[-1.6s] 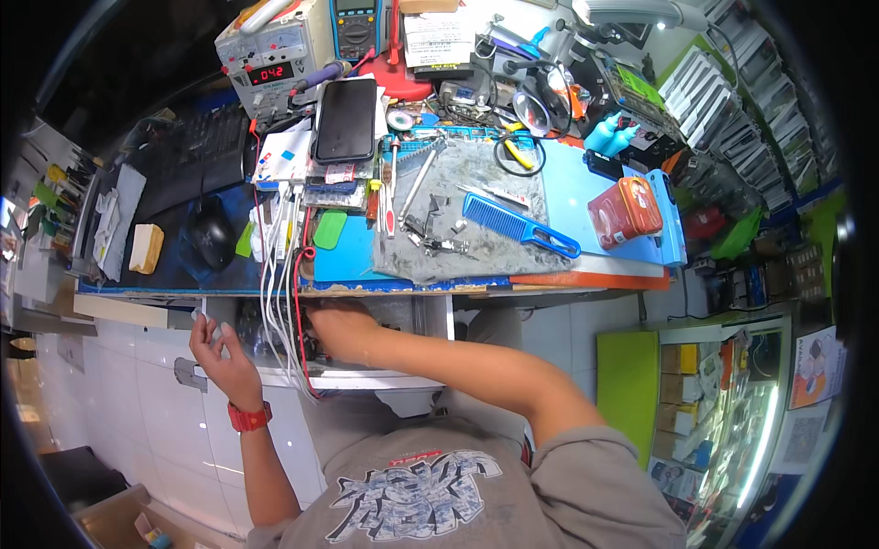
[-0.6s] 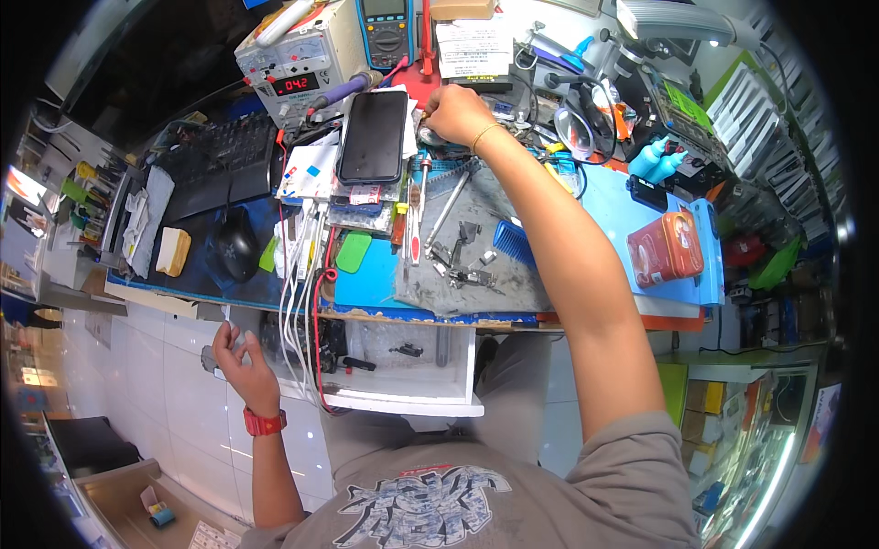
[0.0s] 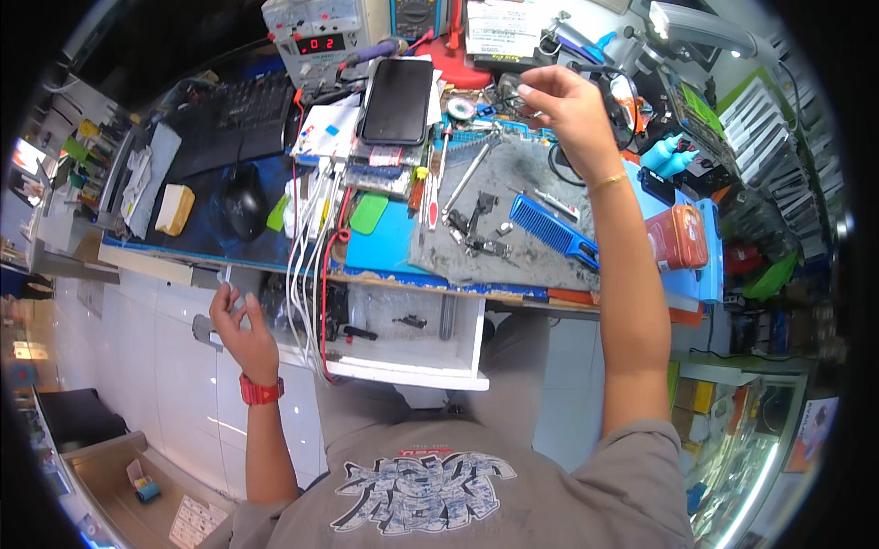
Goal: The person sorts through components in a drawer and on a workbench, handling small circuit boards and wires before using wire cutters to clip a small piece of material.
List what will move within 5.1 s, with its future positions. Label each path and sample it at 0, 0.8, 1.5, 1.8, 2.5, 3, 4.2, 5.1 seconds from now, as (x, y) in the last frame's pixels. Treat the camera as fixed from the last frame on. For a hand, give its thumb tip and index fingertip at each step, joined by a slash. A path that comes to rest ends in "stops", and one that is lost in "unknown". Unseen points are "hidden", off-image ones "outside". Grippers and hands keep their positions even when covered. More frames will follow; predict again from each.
blue plastic comb: (552, 231) (552, 231) (552, 231) (552, 231) (552, 231) (557, 231) (610, 225) (610, 225)
bunch of small phone flex cables: (479, 232) (479, 232) (479, 232) (479, 232) (479, 232) (479, 232) (475, 232) (520, 207)
thin black flex cable: (508, 96) (368, 327) (397, 323) (351, 356) hidden hidden hidden hidden
left hand: (250, 302)/(228, 287) (255, 294)/(231, 280) (251, 297)/(230, 283) (332, 363)/(319, 339) (128, 182)/(121, 175) (242, 319)/(213, 304) (261, 321)/(247, 310) (265, 323)/(251, 310)
right hand: (521, 87)/(519, 82) (377, 323)/(375, 316) (423, 311)/(424, 306) (379, 344)/(381, 330) (445, 367)/(451, 340) (570, 247)/(578, 231) (471, 253)/(490, 226) (528, 231)/(535, 220)

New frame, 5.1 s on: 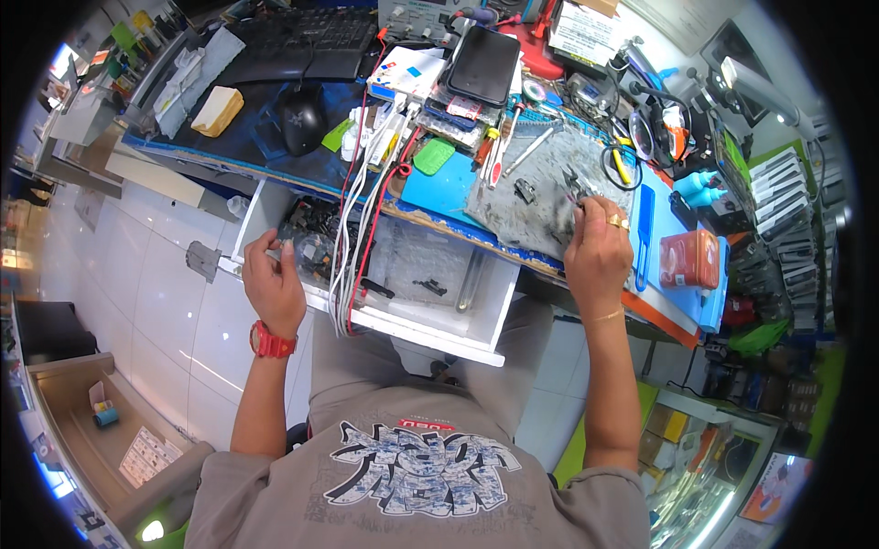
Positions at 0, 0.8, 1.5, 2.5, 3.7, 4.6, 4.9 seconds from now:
bunch of small phone flex cables: (575, 189) (581, 170) (563, 176) hidden hidden hidden hidden
right hand: (576, 213)/(584, 205) (594, 180)/(597, 156) (576, 182)/(573, 172) (358, 270)/(330, 253) (445, 288)/(434, 275) (387, 278)/(393, 288) (348, 273)/(362, 275)

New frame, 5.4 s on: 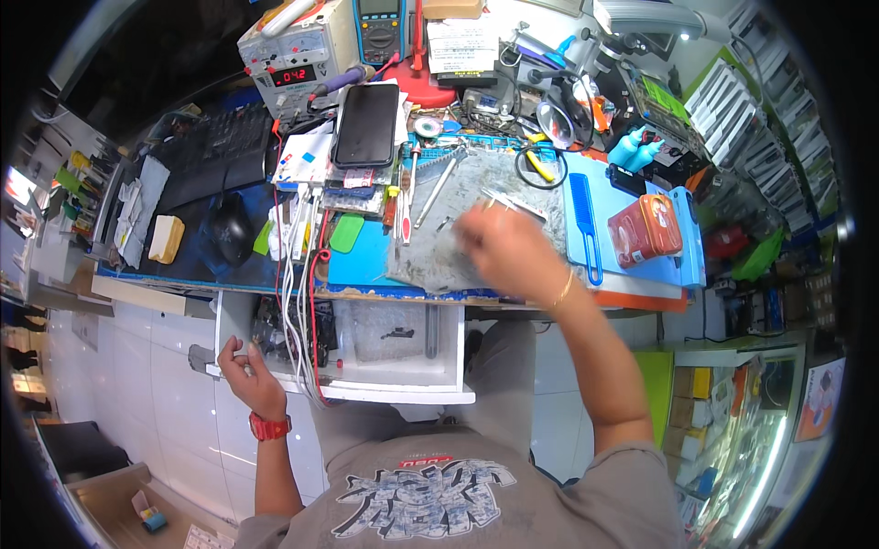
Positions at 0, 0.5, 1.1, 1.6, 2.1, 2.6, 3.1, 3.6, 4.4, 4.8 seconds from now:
black phone on a stack of papers and cases: (367, 125) (367, 125) (367, 125) (367, 125) (365, 130) (357, 147) (350, 167) stops
left hand: (251, 350)/(234, 338) (248, 355)/(233, 343) (249, 354)/(234, 342) (255, 346)/(230, 329) (362, 223)/(328, 173) (388, 203)/(321, 157) (375, 209)/(322, 161) (373, 225)/(320, 163) (338, 258)/(285, 196) (256, 335)/(216, 312)
right hand: (466, 243)/(464, 237) (464, 151)/(466, 148) (463, 152)/(471, 147) (426, 109)/(439, 105) (372, 112)/(399, 105) (369, 90)/(390, 108) (375, 108)/(370, 115) (406, 96)/(397, 100) (411, 113)/(410, 109) (423, 103)/(426, 90)

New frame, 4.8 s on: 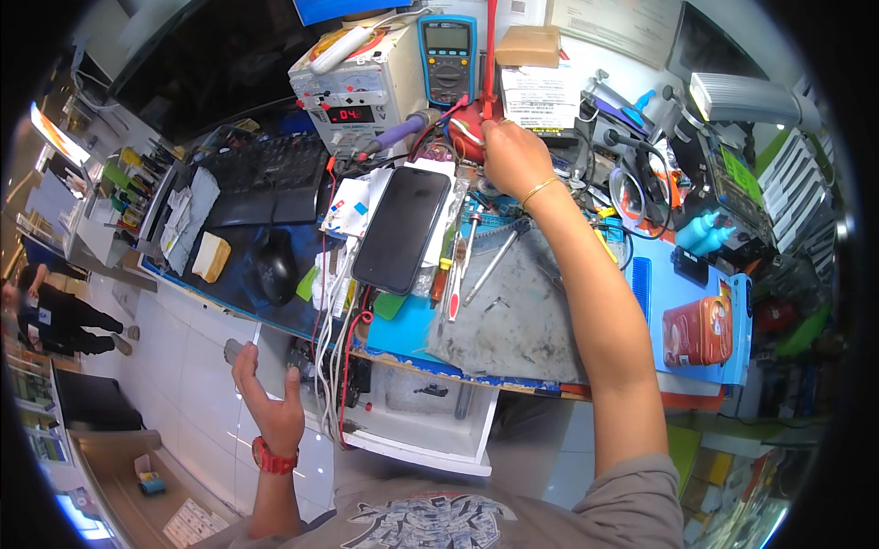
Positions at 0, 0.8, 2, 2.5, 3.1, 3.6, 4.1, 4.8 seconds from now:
left hand: (289, 373)/(251, 346) (297, 373)/(270, 356) (286, 371)/(267, 352) (291, 370)/(274, 353) stops
right hand: (490, 154)/(494, 140) (485, 133)/(482, 123) (588, 343)/(595, 328) (555, 239)/(555, 224) (543, 218)/(549, 212) (544, 201)/(538, 195) (480, 157)/(482, 152) (485, 196)/(483, 189)

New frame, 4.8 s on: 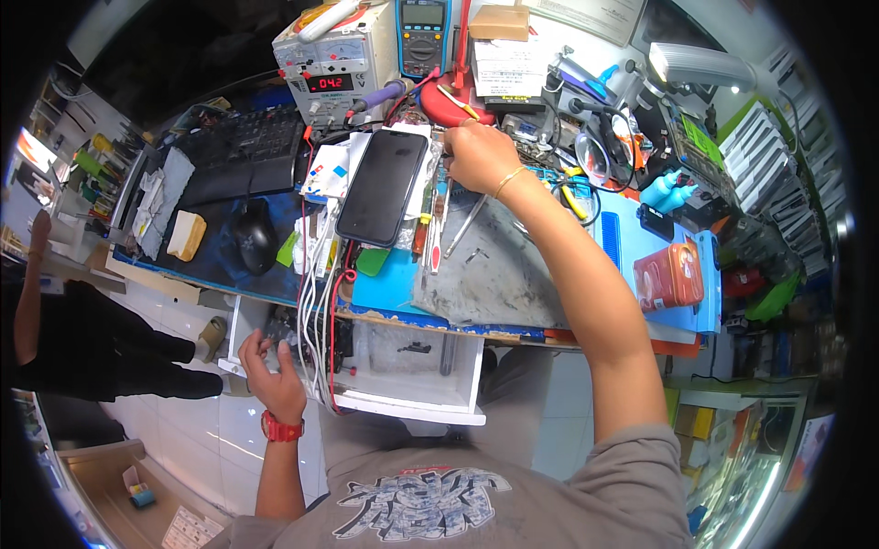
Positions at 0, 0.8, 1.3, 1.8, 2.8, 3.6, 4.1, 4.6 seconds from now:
left hand: (281, 347)/(258, 330) (283, 345)/(259, 329) (289, 343)/(267, 327) (293, 349)/(277, 334) (288, 349)/(278, 333) (277, 346)/(267, 331) (285, 344)/(275, 331) (298, 332)/(275, 312)
right hand: (457, 160)/(454, 154) (449, 162)/(455, 156) (490, 246)/(500, 243) (499, 247)/(507, 243) (311, 359)/(309, 349) (557, 250)/(562, 244) (561, 257)/(567, 252) (461, 101)/(467, 93)

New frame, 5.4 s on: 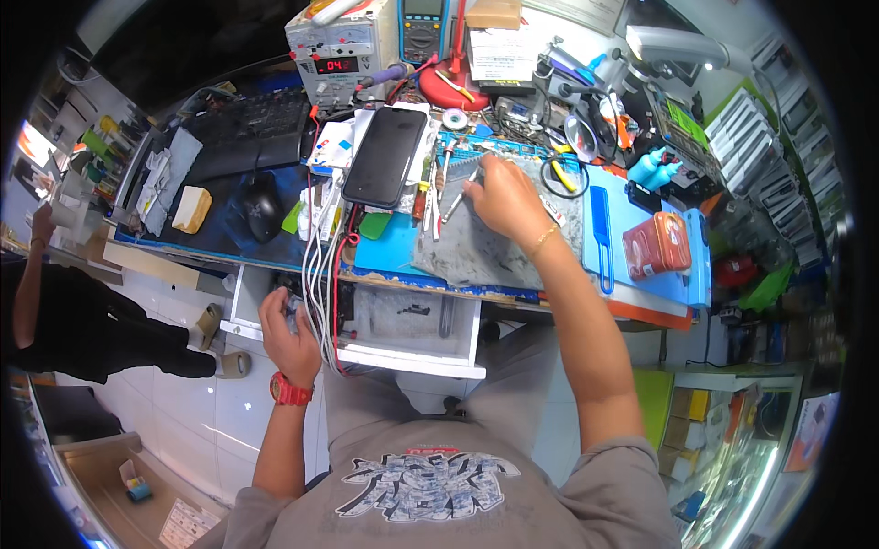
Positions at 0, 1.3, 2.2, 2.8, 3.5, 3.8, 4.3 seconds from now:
yellow-handled wire cutters: (560, 167) (560, 167) (567, 185) (550, 217) (498, 233) stops
small dark metal component: hidden hidden hidden hidden hidden (558, 115) (500, 259)
right hand: (468, 182)/(482, 173) (546, 220)/(550, 218) (575, 204)/(583, 201) (562, 254)/(569, 243) (557, 137)/(557, 140) (557, 131)/(560, 129) (498, 266)/(492, 263)

